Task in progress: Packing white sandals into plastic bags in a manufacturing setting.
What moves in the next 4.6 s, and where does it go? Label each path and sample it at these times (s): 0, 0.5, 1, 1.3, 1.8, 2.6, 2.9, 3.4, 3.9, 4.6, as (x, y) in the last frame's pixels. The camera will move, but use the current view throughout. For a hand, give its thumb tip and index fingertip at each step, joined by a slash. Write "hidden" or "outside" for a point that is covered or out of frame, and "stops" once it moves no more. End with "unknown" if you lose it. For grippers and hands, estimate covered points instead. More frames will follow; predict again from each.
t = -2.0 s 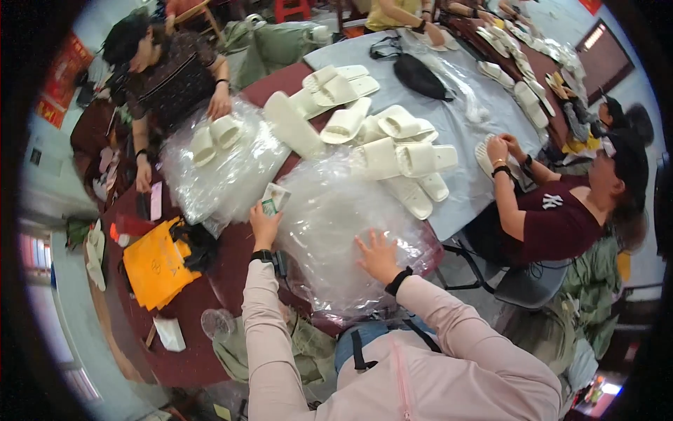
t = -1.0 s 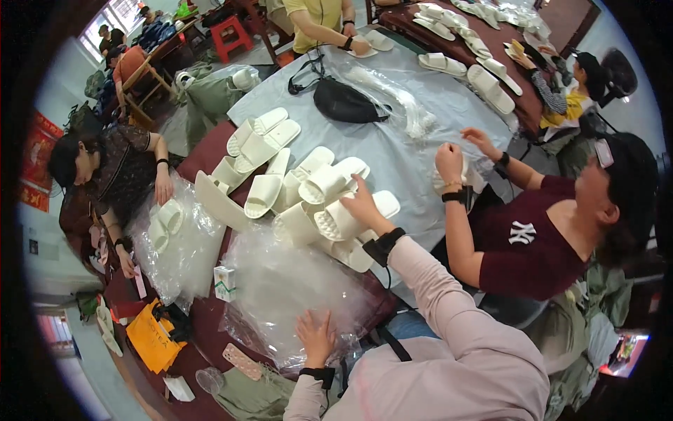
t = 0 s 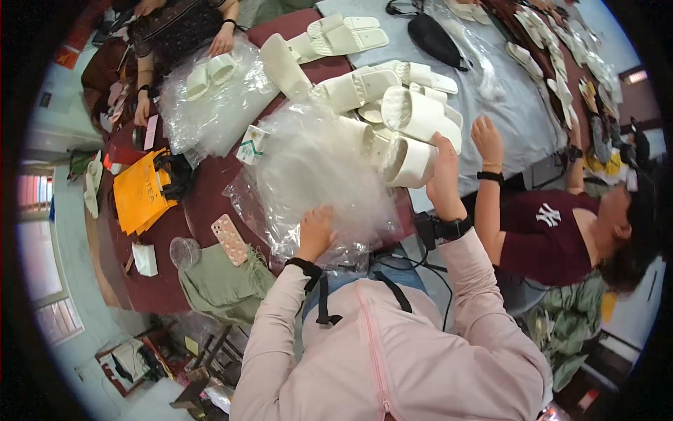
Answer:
pair of white sandals: (415, 137) (390, 260) (421, 217) (405, 199) (318, 231) (255, 332) (254, 314) hidden hidden hidden
clear plastic bag: (316, 184) (314, 185) (314, 190) (316, 196) (306, 208) (253, 340) (251, 323) (254, 316) (269, 294) hidden
left hand: (335, 234)/(333, 207) (340, 219)/(351, 200) (381, 229)/(384, 208) (392, 234)/(397, 212) (332, 288)/(310, 273) (248, 368)/(252, 359) (234, 339)/(238, 333) (239, 318)/(242, 312) (241, 302)/(244, 296) (260, 254)/(261, 230)
right hand: (436, 135)/(429, 135) (404, 249)/(403, 252) (424, 221)/(415, 222) (425, 206)/(402, 202) (352, 246)/(326, 233) (287, 331)/(263, 321) (278, 318)/(269, 313) (276, 318)/(264, 311) (305, 294)/(301, 289) (301, 303)/(300, 300)

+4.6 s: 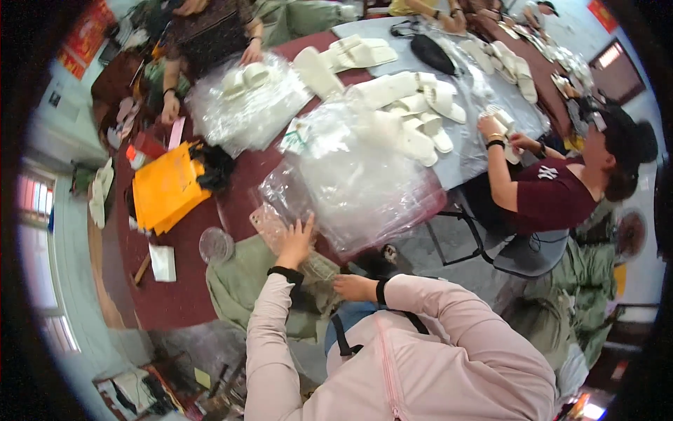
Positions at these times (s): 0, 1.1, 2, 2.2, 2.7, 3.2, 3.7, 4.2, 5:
pair of white sandals: (440, 97) (440, 97) (438, 116) (439, 121) (430, 155) (438, 187) (443, 205) (450, 181) (429, 165)
clear plastic bag: (363, 184) (363, 184) (363, 184) (363, 184) (363, 184) (363, 184) (357, 166) (363, 159) (362, 154)
left hand: (307, 241)/(311, 213) (382, 207)/(375, 173) (376, 208)/(370, 192) (375, 222)/(373, 205) (370, 216)/(378, 200) (373, 205)/(378, 190) (386, 190)/(387, 172) (413, 194)/(403, 170) (407, 171)/(403, 148)
right hand: (346, 294)/(344, 292) (434, 113)/(443, 111) (439, 111)/(436, 110) (441, 114)/(437, 115) (432, 153)/(427, 150) (449, 167)/(439, 174) (444, 188)/(440, 198) (455, 162)/(442, 171) (443, 149)/(420, 162)

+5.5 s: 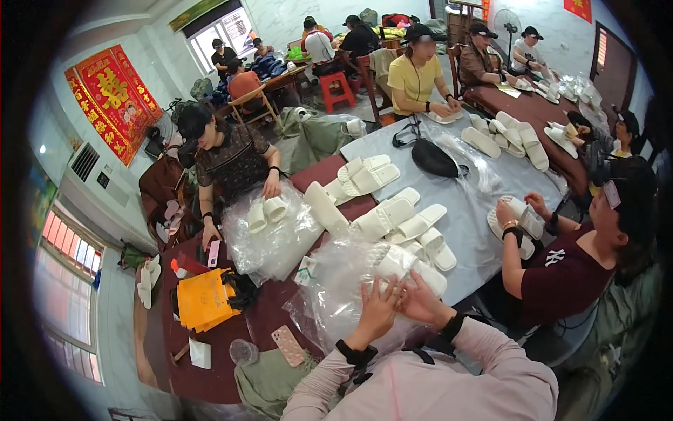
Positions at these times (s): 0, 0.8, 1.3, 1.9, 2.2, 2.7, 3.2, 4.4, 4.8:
pair of white sandals: (405, 276) (374, 276) (373, 287) (363, 290) (353, 291) (347, 304) (346, 318) outside (313, 416)
clear plastic bag: (352, 289) (365, 271) (367, 279) (358, 292) (358, 307) (356, 320) (354, 320) outside (315, 419)
left hand: (398, 305)/(404, 284) (354, 304)/(340, 295) (370, 319)/(372, 309) (348, 306)/(349, 299) (329, 296)/(325, 294) (330, 316)/(326, 316) (326, 336)/(326, 339) outside outside
right hand: (415, 270)/(392, 279) (389, 274)/(376, 269) (380, 271)/(365, 269) (378, 308)/(383, 285) (405, 306)/(397, 282) (388, 304)/(386, 291) (377, 301)/(379, 306) (349, 358)/(349, 351) (363, 347)/(363, 339)

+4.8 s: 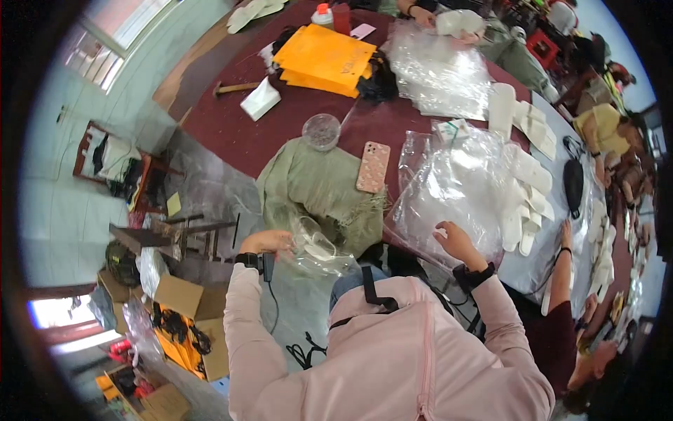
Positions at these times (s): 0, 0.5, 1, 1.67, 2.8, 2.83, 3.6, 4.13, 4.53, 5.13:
pair of white sandals: (537, 188) (537, 188) (537, 188) (533, 202) (534, 268) (529, 274) (471, 296) (485, 301) (501, 265) (492, 201)
clear plastic bag: (454, 195) (454, 195) (454, 195) (454, 195) (454, 195) (454, 195) (467, 197) (475, 201) (477, 195) (492, 170)
left hand: (293, 243)/(297, 241) (350, 219)/(350, 217) (441, 245)/(462, 227) (441, 248)/(459, 233) (429, 241)/(442, 237) (429, 241)/(443, 236) (453, 243)/(463, 237) (461, 266)/(481, 254) (483, 262)/(500, 248) (446, 228)/(438, 199)
right hand: (437, 234)/(440, 228) (446, 239)/(454, 220) (489, 211)/(491, 208) (539, 215)/(547, 205) (548, 261)/(542, 257) (540, 265)/(533, 261) (488, 304)/(478, 301) (491, 298)/(486, 299) (501, 272)/(489, 263) (522, 221)/(514, 208)

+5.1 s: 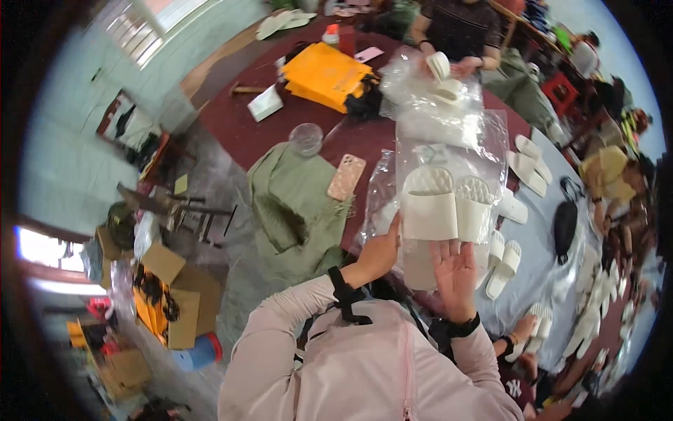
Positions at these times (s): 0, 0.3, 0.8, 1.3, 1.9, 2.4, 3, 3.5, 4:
pair of white sandals: (444, 219) (362, 245) (284, 293) (259, 251) hidden hidden hidden hidden hidden
clear plastic bag: (450, 189) (358, 229) (266, 298) (254, 249) hidden hidden hidden hidden hidden
green woven sack: (298, 210) (298, 210) (298, 210) (298, 210) (298, 210) (302, 214) (300, 231) (287, 227) (298, 239)
left hand: (395, 241)/(391, 211) (345, 298)/(345, 289) (257, 310)/(261, 305) (233, 253)/(236, 252) (276, 225)/(278, 214) (299, 264)/(293, 263) (312, 288)/(310, 289) (295, 260)/(297, 251) (320, 305)/(318, 301)
right hand: (473, 243)/(464, 228) (379, 238)/(364, 243) (307, 273)/(301, 284) (311, 282)/(311, 267) (310, 257)/(306, 248) (334, 280)/(337, 280) (372, 293)/(366, 292) (321, 250)/(321, 243) (276, 240)/(273, 236)

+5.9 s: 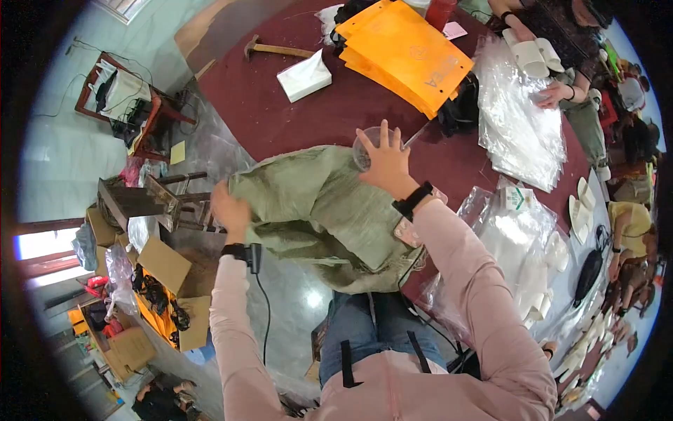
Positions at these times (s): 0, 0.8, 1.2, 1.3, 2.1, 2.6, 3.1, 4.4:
green woven sack: (321, 216) (324, 218) (321, 209) (321, 209) (327, 221) (337, 276) (341, 274) (366, 254)
round clear plastic container: (373, 149) (340, 146) stops
left hand: (239, 207)/(232, 190) (327, 140)/(335, 135) (298, 161)/(297, 152) (308, 216)/(305, 214) (353, 301)/(361, 285) (325, 352)/(316, 349) (357, 353)/(343, 340) (445, 281)/(458, 264)
right hand: (358, 176)/(354, 131) (334, 171)/(331, 127) (324, 172)/(329, 123) (321, 187)/(327, 138) (402, 313)/(403, 315) (409, 305)/(404, 298) (388, 337)/(386, 335) (481, 296)/(502, 284)

